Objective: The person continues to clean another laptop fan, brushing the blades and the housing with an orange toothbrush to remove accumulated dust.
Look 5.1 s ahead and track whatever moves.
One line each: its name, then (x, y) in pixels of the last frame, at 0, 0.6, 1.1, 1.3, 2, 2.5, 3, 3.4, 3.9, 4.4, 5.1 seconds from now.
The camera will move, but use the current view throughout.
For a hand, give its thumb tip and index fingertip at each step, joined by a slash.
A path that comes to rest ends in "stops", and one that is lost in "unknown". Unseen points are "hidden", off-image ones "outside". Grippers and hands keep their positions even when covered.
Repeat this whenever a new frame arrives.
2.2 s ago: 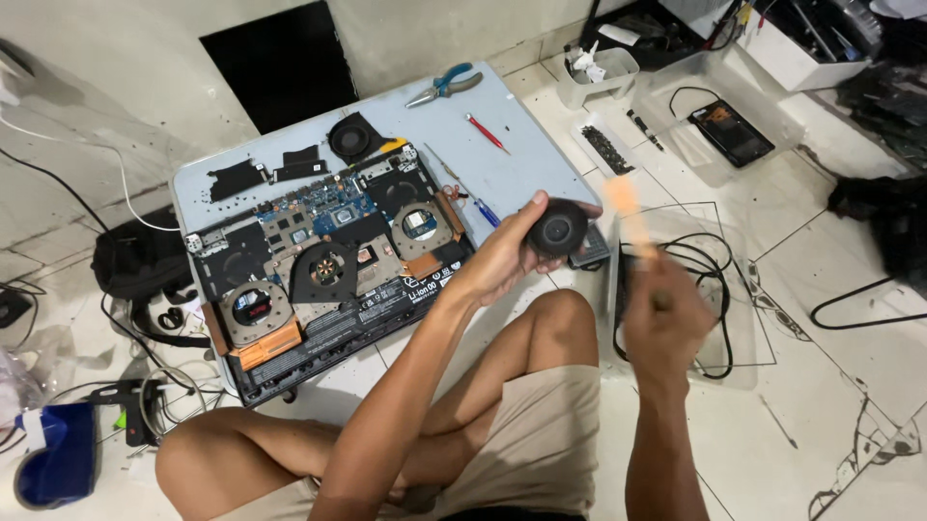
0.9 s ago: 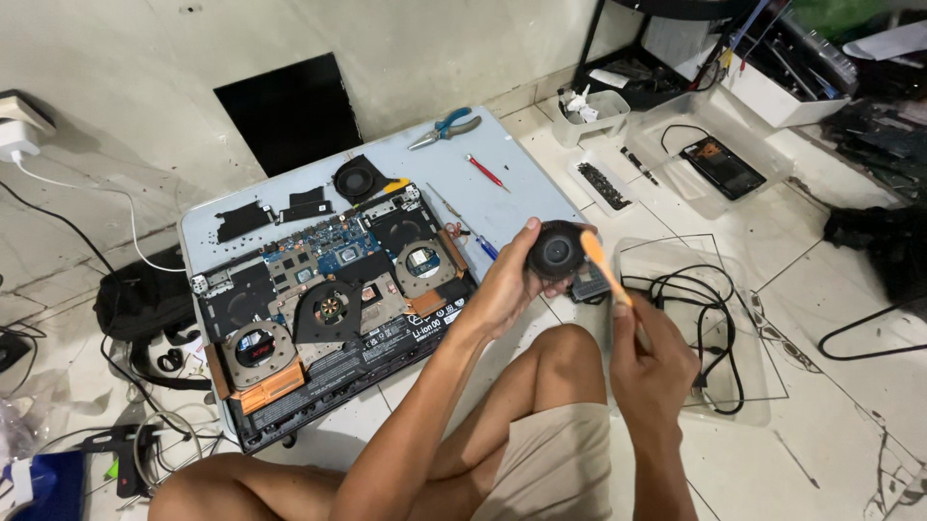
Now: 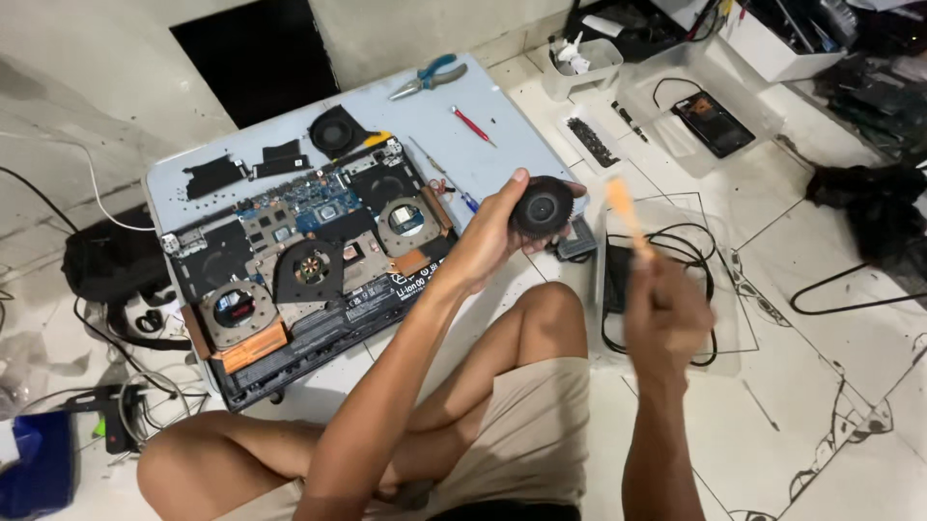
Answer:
orange toothbrush: (637, 236) (644, 233) (645, 233) (608, 245) (619, 257) (638, 252) (637, 245) (660, 236) (605, 256) (607, 255) (635, 244)
left hand: (524, 166)/(571, 197) (520, 169)/(564, 174) (516, 176)/(559, 173) (519, 173)/(560, 170) (519, 179)/(567, 165) (513, 179)/(562, 164) (516, 180)/(564, 165) (516, 179)/(566, 180) (528, 178)/(575, 198) (534, 179)/(579, 205) (530, 177)/(576, 198)
right hand: (651, 258)/(640, 280) (651, 257)/(647, 247) (651, 257)/(650, 247) (620, 259)/(617, 253) (628, 272)/(627, 267) (654, 265)/(648, 264) (651, 265)/(649, 260) (669, 260)/(661, 252) (619, 270)/(614, 266) (619, 268)/(614, 266) (650, 259)/(642, 253)

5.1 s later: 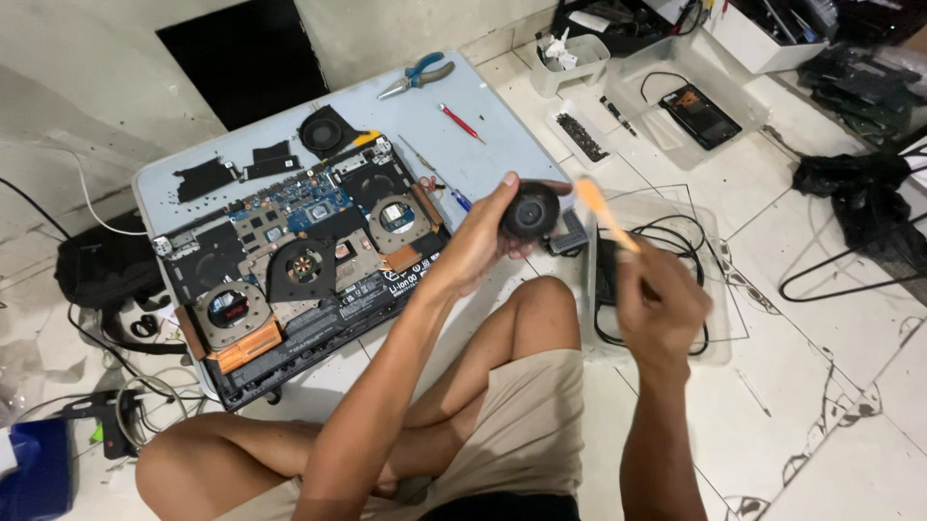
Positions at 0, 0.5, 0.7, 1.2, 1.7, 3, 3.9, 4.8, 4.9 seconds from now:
orange toothbrush: (620, 233) (638, 229) (616, 235) (603, 250) (598, 248) (620, 244) (592, 260) (598, 258) (601, 256)
left hand: (515, 169)/(562, 189) (514, 174)/(563, 182) (519, 171)/(565, 182) (519, 177)/(563, 173) (523, 176)/(572, 186) (518, 188)/(553, 194) (518, 190)/(556, 203) (512, 172)/(562, 188) (513, 173)/(561, 191)
right hand: (635, 248)/(626, 241) (651, 247)/(647, 242) (628, 243)/(618, 254) (618, 265)/(605, 261) (613, 261)/(607, 259) (635, 259)/(631, 257) (606, 271)/(602, 270) (610, 270)/(603, 267) (615, 273)/(608, 270)

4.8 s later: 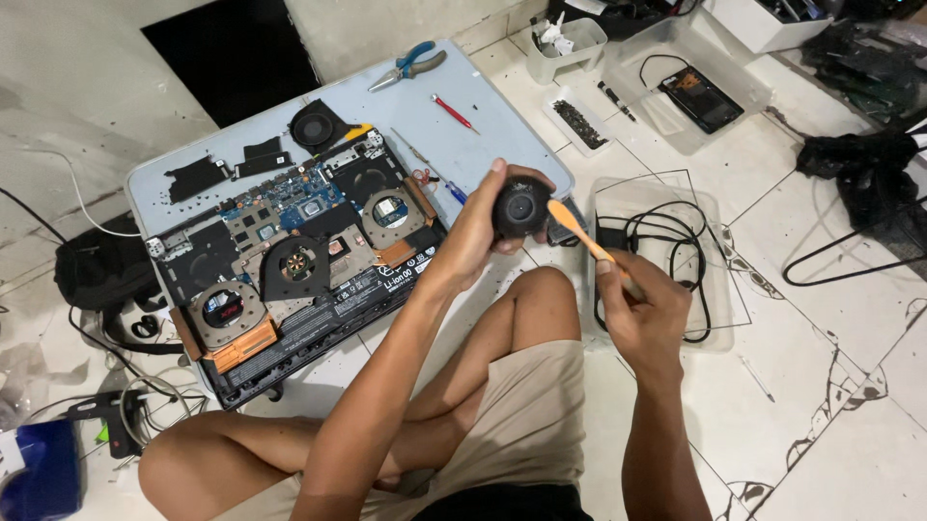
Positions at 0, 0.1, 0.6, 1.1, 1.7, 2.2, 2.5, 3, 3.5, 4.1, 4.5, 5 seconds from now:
round black laptop fan: (521, 207) (522, 207) (527, 215) (521, 217) (521, 222) (523, 226) (523, 212) (519, 206) (521, 209) (521, 204) stops
orange toothbrush: (594, 247) (597, 246) (606, 232) (592, 239) (620, 228) (613, 227) (588, 242) (581, 245) (589, 238) (618, 230) (619, 237) (627, 229)
left hand: (504, 162)/(555, 177) (505, 163)/(555, 180) (511, 172)/(553, 188) (512, 175)/(550, 194) (513, 177)/(551, 197) (515, 178)/(553, 203) (509, 165)/(550, 190) (508, 161)/(544, 224) (510, 165)/(542, 221) (504, 160)/(548, 212) (499, 162)/(540, 174) (496, 159)/(546, 187)
right hand: (607, 260)/(600, 257) (611, 263)/(604, 259) (617, 245)/(613, 240) (604, 250)/(601, 247) (637, 242)/(632, 238) (628, 244)/(620, 241) (602, 258)/(596, 258) (593, 258)/(589, 255) (599, 252)/(594, 249) (628, 247)/(624, 241) (624, 248)/(608, 252) (638, 242)/(625, 244)

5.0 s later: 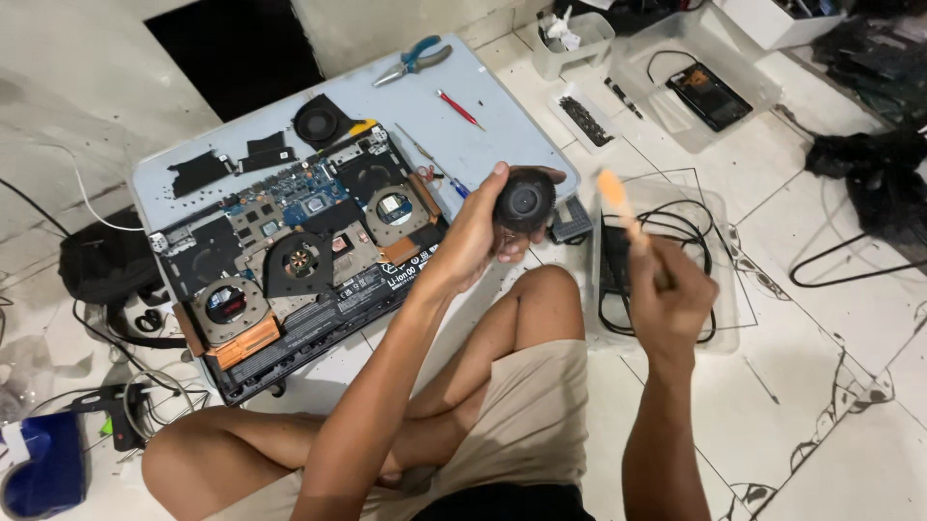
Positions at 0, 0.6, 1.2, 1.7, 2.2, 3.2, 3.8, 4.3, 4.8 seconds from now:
round black laptop fan: (524, 200) (526, 209) (519, 208) (525, 214) (522, 214) (519, 220) (525, 212) (517, 211) (517, 219)
orange toothbrush: (634, 229) (593, 238) (600, 237) (607, 236) (588, 243) (619, 235) (603, 240) (616, 233) (587, 243)
left hand: (503, 156)/(553, 185) (518, 162)/(553, 209) (508, 162)/(554, 194) (514, 174)/(557, 187) (517, 171)/(557, 191) (510, 174)/(545, 201) (518, 170)/(557, 182) (503, 164)/(548, 187) (513, 172)/(545, 208)
right hand: (645, 242)/(632, 244) (602, 248)/(602, 245) (614, 252)/(602, 255) (620, 252)/(613, 253) (602, 252)/(602, 252) (634, 251)/(630, 252) (615, 255)/(604, 258) (628, 248)/(626, 239) (597, 254)/(600, 252)

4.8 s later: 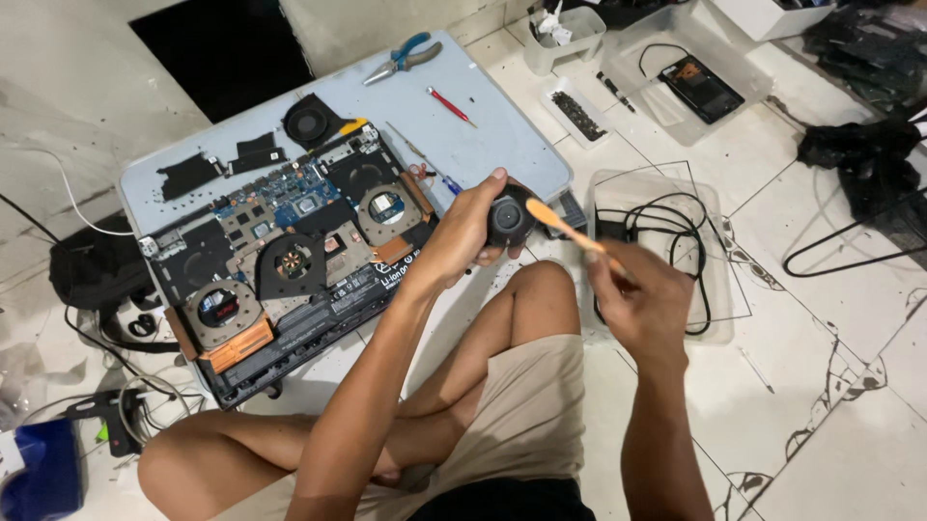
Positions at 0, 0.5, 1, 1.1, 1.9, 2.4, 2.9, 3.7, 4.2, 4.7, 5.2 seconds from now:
round black laptop fan: (508, 216) (514, 221) (517, 220) (518, 218) (508, 212) (547, 205) (535, 197) (524, 184) (530, 186) (548, 211) (553, 214)
orange toothbrush: (579, 239) (588, 244) (579, 240) (588, 245) (581, 247) (638, 227) (609, 240) (620, 232) (589, 231) (618, 200) (634, 186)
left hand: (503, 168)/(537, 204) (512, 174)/(533, 206) (519, 169)/(540, 202) (516, 170)/(539, 203) (497, 164)/(539, 193) (574, 240)/(530, 146) (557, 220)/(520, 152) (545, 203)/(520, 147) (545, 206)/(522, 148) (568, 238)/(544, 158) (507, 193)/(542, 170)
right hand: (590, 249)/(592, 248) (606, 257)/(600, 259) (593, 252)/(589, 250) (605, 260)/(595, 260) (589, 259)/(587, 258) (640, 250)/(610, 240) (625, 263)/(607, 263) (639, 251)/(629, 255) (613, 246)/(596, 248) (587, 223)/(585, 218) (583, 218)/(585, 214)

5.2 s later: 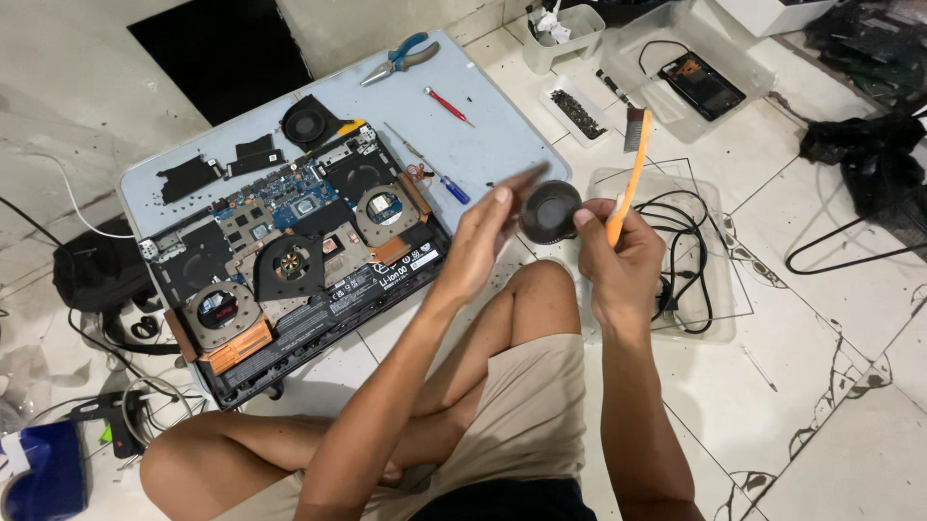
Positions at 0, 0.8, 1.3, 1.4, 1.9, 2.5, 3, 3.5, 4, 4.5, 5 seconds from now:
round black laptop fan: (550, 211) (518, 195) (514, 194) (516, 195) (516, 195) (521, 196) (522, 198) (520, 191) (520, 195) (525, 201) (512, 184)
orange toothbrush: (632, 182) (571, 228) (582, 227) (582, 220) (566, 223) (586, 218) (575, 225) (575, 229) (586, 233) (586, 225) (580, 232)
left hand: (503, 190)/(539, 167) (490, 186)/(531, 159) (484, 182)/(524, 150) (487, 182)/(528, 154) (492, 179)/(532, 153) (496, 182)/(537, 156) (495, 181)/(539, 158) (489, 178)/(528, 148) (489, 187)/(527, 155) (504, 197)/(535, 161) (481, 173)/(521, 142)
right hand: (581, 214)/(583, 211) (589, 246)/(577, 241) (598, 244)/(584, 241) (594, 238)/(586, 234) (579, 240)/(574, 237) (598, 235)/(589, 239) (590, 240)/(586, 238) (589, 249)/(580, 242) (606, 257)/(590, 246) (613, 248)/(599, 238) (602, 251)/(581, 255)

